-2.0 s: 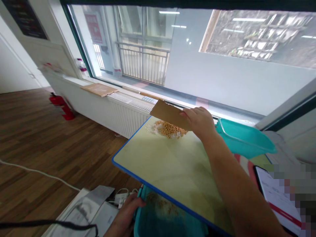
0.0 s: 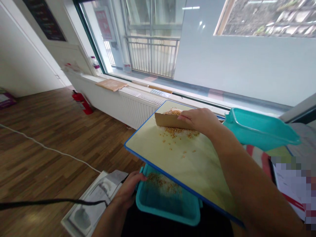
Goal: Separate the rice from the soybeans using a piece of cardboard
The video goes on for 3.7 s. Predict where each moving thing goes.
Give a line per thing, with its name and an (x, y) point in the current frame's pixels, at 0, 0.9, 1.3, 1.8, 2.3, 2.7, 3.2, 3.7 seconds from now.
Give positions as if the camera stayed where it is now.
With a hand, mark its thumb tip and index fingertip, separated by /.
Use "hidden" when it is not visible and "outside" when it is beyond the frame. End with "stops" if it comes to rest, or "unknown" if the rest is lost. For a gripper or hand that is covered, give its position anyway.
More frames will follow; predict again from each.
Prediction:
brown cardboard piece: (174, 122) (172, 125) (171, 129) (167, 131) (166, 136) (167, 145) (166, 151) (168, 153)
teal plastic tub with grain residue: (167, 197) (164, 195) (164, 194) (151, 190) (155, 191) (158, 192) (163, 198) (168, 199)
small pile of soybeans: (174, 131) (170, 137) (171, 140) (169, 141) (169, 144) (171, 153) (174, 160) (179, 163)
left hand: (146, 178)/(146, 175) (142, 177)/(146, 175) (144, 175)/(148, 175) (133, 172)/(136, 174) unknown
right hand: (179, 117)/(183, 119) (178, 122)/(180, 123) (176, 125)/(183, 128) (172, 130)/(179, 130) (173, 136)/(180, 133) (173, 143)/(183, 137) (174, 148)/(184, 140) (176, 148)/(187, 141)

